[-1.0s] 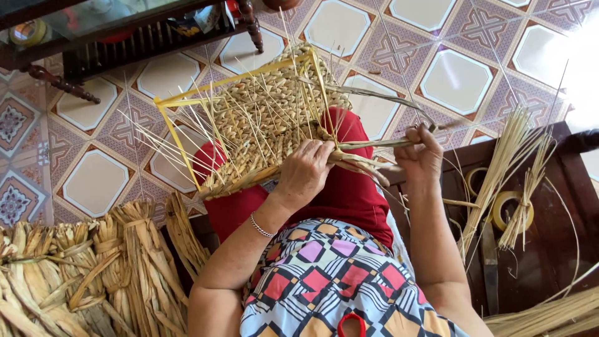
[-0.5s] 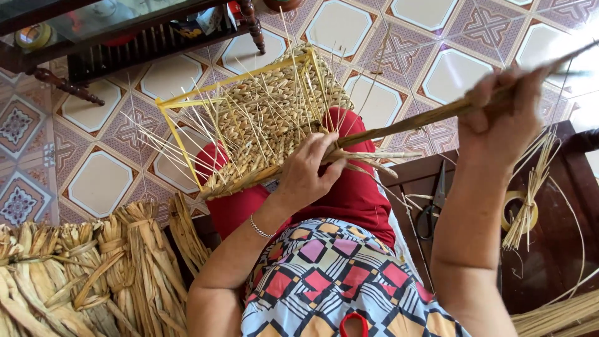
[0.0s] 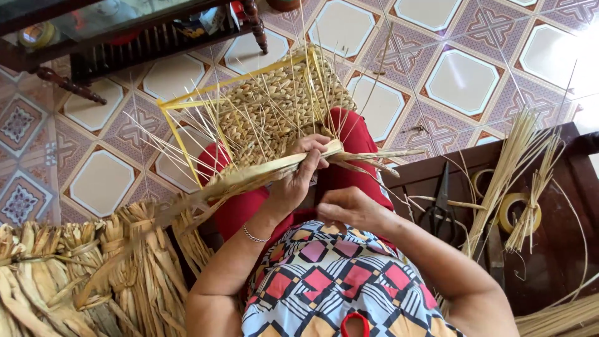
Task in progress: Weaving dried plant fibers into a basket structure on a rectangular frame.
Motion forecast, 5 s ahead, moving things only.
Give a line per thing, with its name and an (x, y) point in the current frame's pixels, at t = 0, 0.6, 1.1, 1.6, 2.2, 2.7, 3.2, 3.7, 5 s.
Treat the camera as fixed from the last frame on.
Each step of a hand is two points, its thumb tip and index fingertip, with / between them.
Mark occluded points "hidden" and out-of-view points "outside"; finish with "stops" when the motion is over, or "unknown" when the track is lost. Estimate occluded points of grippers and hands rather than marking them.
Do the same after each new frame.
long dried fiber weaving strand: (253, 175) (274, 185) (349, 207) (341, 201) (337, 205) (321, 207) (290, 186) (283, 188) (276, 179)
left hand: (317, 153)/(323, 151) (314, 162)/(322, 164) (349, 203)/(352, 190) (329, 164)/(329, 147) (336, 154)/(312, 119) (306, 172)/(301, 161) (294, 190)/(297, 172) (305, 193)/(313, 175) (308, 195)/(325, 177)
right hand: (324, 207)/(321, 207) (362, 142)/(354, 147) (341, 135)/(343, 131) (339, 142)/(332, 136) (339, 142)/(332, 143) (338, 158)/(333, 149) (334, 152)/(331, 145) (333, 147)/(329, 139) (332, 155)/(330, 142)

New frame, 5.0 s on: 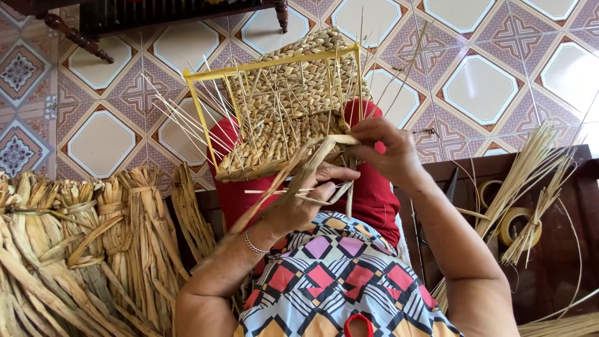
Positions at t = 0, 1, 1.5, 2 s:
long dried fiber weaving strand: (295, 167) (315, 160) (320, 171) (318, 164)
left hand: (329, 187)/(348, 170) (300, 166)/(303, 137) (308, 192)/(306, 181) (333, 176)/(334, 160)
right hand: (354, 149)/(354, 135) (343, 162)/(343, 153) (346, 147)/(352, 132) (347, 167)/(333, 148)

